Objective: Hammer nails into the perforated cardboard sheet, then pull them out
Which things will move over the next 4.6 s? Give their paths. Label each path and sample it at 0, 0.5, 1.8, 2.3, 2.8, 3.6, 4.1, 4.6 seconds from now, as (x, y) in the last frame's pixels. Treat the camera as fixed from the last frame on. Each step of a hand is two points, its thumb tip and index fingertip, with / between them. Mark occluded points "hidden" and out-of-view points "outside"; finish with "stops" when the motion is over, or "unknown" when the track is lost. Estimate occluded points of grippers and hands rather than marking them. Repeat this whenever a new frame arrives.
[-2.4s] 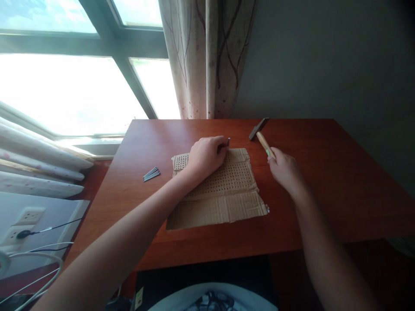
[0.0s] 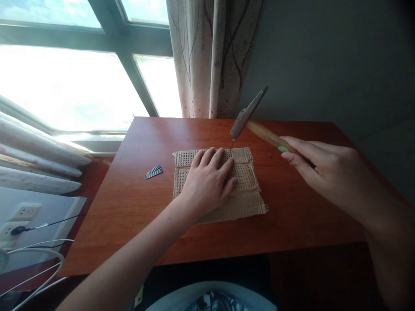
wooden-handled hammer: (276, 141) (277, 142) (318, 134) (335, 141) (332, 143) (329, 144) stops
left hand: (236, 179)/(235, 161) (235, 179)/(234, 161) (235, 179)/(234, 161) (235, 178)/(234, 161) (236, 178)/(234, 161) (190, 162)/(190, 152) (157, 175)/(158, 175) (157, 176)/(158, 177)
right hand: (288, 155)/(275, 141) (286, 157)/(274, 144) (296, 148)/(294, 156) (296, 148)/(298, 165) (305, 141)/(301, 157) (304, 139)/(303, 163) stops

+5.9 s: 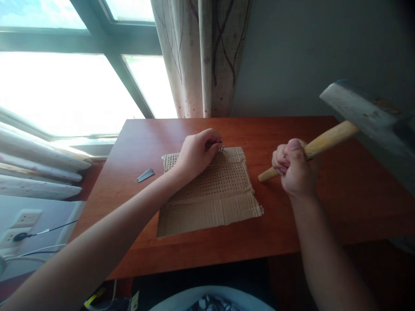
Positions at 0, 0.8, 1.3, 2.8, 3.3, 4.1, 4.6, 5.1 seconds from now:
wooden-handled hammer: (324, 142) (325, 142) (275, 142) (256, 143) (256, 142) (254, 140) (254, 141) (253, 143)
left hand: (219, 146)/(220, 145) (217, 146)/(219, 145) (218, 147)/(220, 146) (219, 148)/(220, 149) (221, 174)/(222, 157) stops
right hand: (291, 140)/(293, 164) (290, 141)/(294, 164) (265, 150)/(276, 159) (246, 148)/(273, 160) (251, 148)/(273, 159) (249, 146)/(271, 157) (249, 148)/(271, 159) (247, 150)/(268, 160)

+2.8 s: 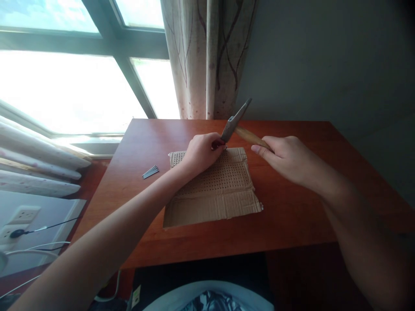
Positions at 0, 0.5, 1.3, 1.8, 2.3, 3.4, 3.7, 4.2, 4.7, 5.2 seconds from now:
wooden-handled hammer: (258, 143) (258, 142) (256, 140) (255, 141) (254, 143) (257, 141) (311, 129) (308, 141) (317, 145) (320, 146)
left hand: (222, 147)/(223, 148) (225, 171)/(225, 155) (224, 171)/(224, 156) (224, 171)/(224, 157) (224, 171)/(225, 157) (224, 171)/(225, 158) (224, 171)/(224, 157) (224, 171)/(224, 157) (224, 171)/(226, 156) (168, 155)/(169, 149)
right hand: (249, 147)/(273, 159) (253, 148)/(273, 157) (251, 145)/(271, 155) (251, 148)/(271, 157) (249, 149)/(268, 159) (253, 148)/(272, 158) (284, 126)/(285, 145) (283, 137)/(284, 158) (293, 138)/(295, 163) (293, 139)/(295, 163)

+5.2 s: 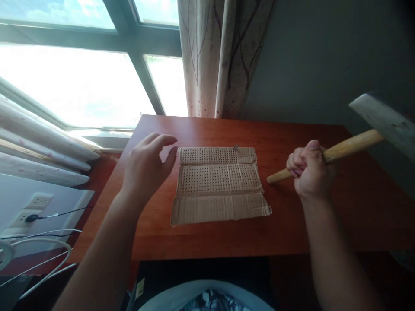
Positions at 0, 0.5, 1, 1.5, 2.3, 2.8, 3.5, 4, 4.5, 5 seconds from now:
wooden-handled hammer: (341, 150) (345, 150) (346, 153) (350, 153) (357, 155) (357, 155) (357, 155) (352, 154) (282, 144) (276, 136)
small steel nail: hidden hidden (167, 169) (229, 139) (233, 143) stops
left hand: (179, 151)/(180, 145) (161, 169)/(162, 170) (165, 171)/(165, 173) (227, 145)/(227, 143) (231, 143)/(233, 143) (231, 144)/(232, 144) (231, 143)/(233, 144) (231, 145)/(232, 145) stops
right hand: (311, 141)/(311, 167) (313, 142)/(313, 169) (314, 142)/(314, 169) (322, 143)/(316, 170) (323, 144)/(319, 171) (322, 144)/(319, 172) (323, 143)/(318, 172) (318, 143)/(315, 171) (269, 150)/(283, 159) (264, 143)/(291, 155)

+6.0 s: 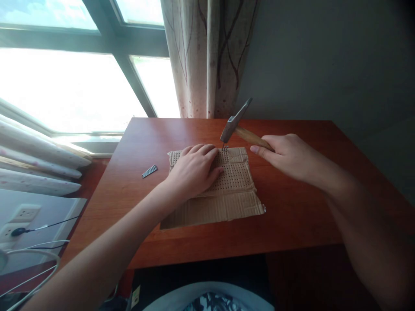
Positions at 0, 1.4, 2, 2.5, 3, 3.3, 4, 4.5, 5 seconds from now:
wooden-handled hammer: (257, 142) (253, 147) (293, 131) (311, 141) (318, 150) (320, 151) (323, 152) (326, 155) (331, 162)
left hand: (222, 165)/(222, 152) (222, 169)/(221, 153) (222, 168)/(221, 153) (222, 169)/(222, 153) (209, 160)/(209, 142) (152, 161)/(152, 157) (153, 174)/(155, 173) stops
right hand: (247, 148)/(271, 157) (248, 153)/(265, 161) (272, 132)/(284, 151) (287, 135)/(286, 155) (288, 141)/(288, 163) (292, 140)/(291, 163) (293, 142)/(292, 164) (295, 143)/(293, 167) (298, 147)/(295, 170)

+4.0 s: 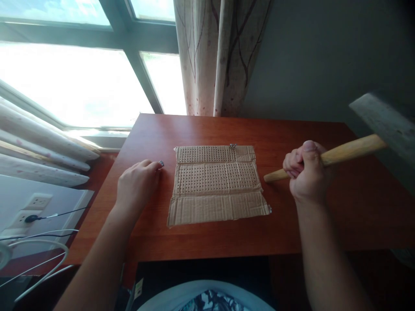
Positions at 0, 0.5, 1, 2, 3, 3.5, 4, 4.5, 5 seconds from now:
wooden-handled hammer: (340, 154) (343, 157) (349, 165) (351, 169) (362, 172) (361, 172) (357, 171) (305, 142) (265, 139)
small steel nail: hidden hidden (163, 179) (174, 144) (226, 140) stops
left hand: (159, 170)/(161, 169) (159, 169)/(160, 170) (159, 172)/(162, 170) (178, 156)/(173, 150) (227, 144)/(226, 143) (227, 144)/(226, 143) (226, 145)/(227, 145) stops
right hand: (307, 141)/(304, 165) (309, 143)/(304, 168) (312, 148)/(307, 171) (313, 152)/(308, 175) (320, 153)/(312, 175) (319, 152)/(312, 175) (315, 153)/(309, 177) (284, 143)/(286, 158) (256, 145)/(280, 156)

